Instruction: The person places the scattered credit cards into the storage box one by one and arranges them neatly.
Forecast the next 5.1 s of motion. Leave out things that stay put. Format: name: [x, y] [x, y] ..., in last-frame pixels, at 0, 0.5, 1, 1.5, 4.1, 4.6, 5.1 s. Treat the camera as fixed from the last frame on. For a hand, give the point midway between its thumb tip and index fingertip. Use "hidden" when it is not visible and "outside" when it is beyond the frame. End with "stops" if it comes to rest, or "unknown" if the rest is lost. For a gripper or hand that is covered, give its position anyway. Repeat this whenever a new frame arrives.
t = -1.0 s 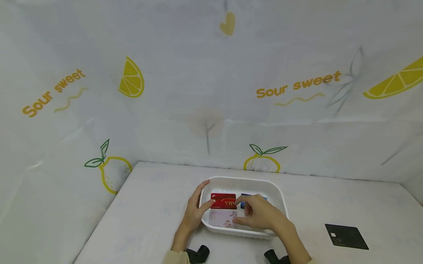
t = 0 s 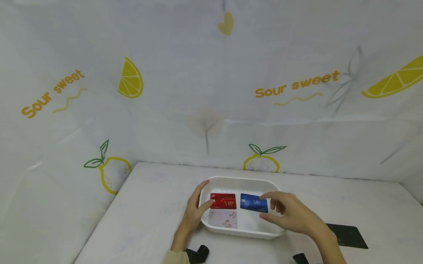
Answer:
black VIP card: [347, 236] [347, 236] [347, 236] [347, 236] hidden [342, 229] [334, 223]
right hand: [265, 210] [284, 211] [308, 218] [334, 228] unknown

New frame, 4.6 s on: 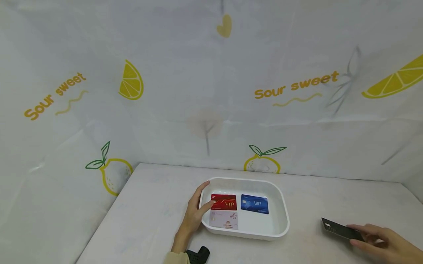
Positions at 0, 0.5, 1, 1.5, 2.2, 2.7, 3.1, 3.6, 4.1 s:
black VIP card: [343, 230] [334, 224] [323, 219] [306, 215] [279, 212] [266, 213] [260, 215] [256, 219] [257, 219]
right hand: [355, 232] [347, 227] [337, 223] [319, 219] [291, 216] [276, 217] [269, 219] [267, 224] [268, 225]

